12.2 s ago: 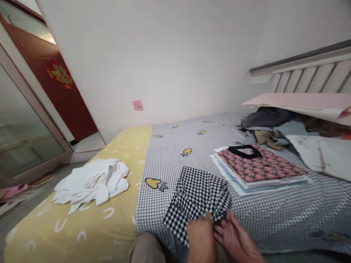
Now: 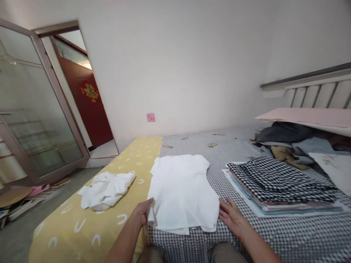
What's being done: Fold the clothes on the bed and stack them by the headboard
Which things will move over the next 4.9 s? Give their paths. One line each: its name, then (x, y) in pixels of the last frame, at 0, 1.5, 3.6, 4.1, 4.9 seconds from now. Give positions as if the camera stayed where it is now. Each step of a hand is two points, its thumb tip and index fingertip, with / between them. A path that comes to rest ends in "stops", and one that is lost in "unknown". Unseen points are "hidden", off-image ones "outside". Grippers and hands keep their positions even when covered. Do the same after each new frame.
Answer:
white short-sleeved shirt: (182, 192) (182, 192) (182, 194) (191, 191) (190, 198)
left hand: (157, 200)/(156, 200) (173, 209)/(177, 197) unknown
right hand: (216, 199)/(221, 197) (194, 196)/(193, 188) (148, 182)/(148, 181) (170, 168)/(172, 166) (195, 210)/(189, 202)

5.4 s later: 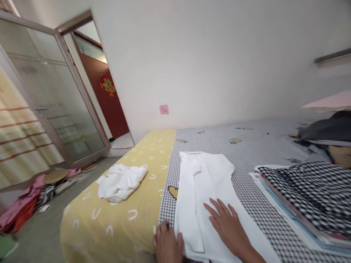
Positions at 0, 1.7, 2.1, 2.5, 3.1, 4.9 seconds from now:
white short-sleeved shirt: (208, 201) (209, 184) (208, 189) (208, 184) (205, 190) (202, 184)
left hand: (171, 235)/(173, 232) (195, 192)/(187, 183) (189, 189)/(187, 181) (188, 188)/(186, 180) (189, 188)/(187, 181) (206, 168)/(207, 166)
right hand: (211, 217)/(204, 205) (182, 162)/(183, 157) (225, 161)/(227, 160) unknown

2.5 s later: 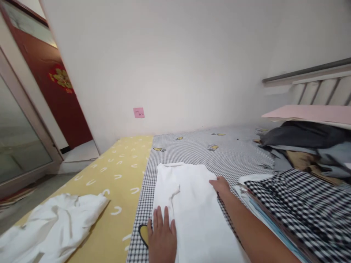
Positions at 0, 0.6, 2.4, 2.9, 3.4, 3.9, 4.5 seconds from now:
white short-sleeved shirt: (192, 208) (190, 218) (184, 208) (179, 207) (176, 216) (182, 235) (184, 243)
left hand: (168, 221)/(166, 207) (169, 221)/(166, 208) (188, 186)/(189, 183) (170, 175)/(173, 174) (187, 207)/(187, 195) (197, 256)/(201, 236) outside

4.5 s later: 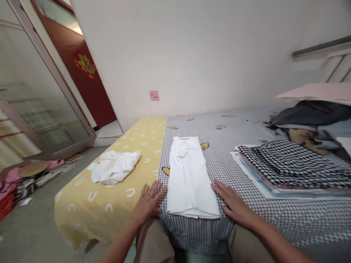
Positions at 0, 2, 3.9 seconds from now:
right hand: (225, 206)/(210, 187) (196, 157)/(195, 156) unknown

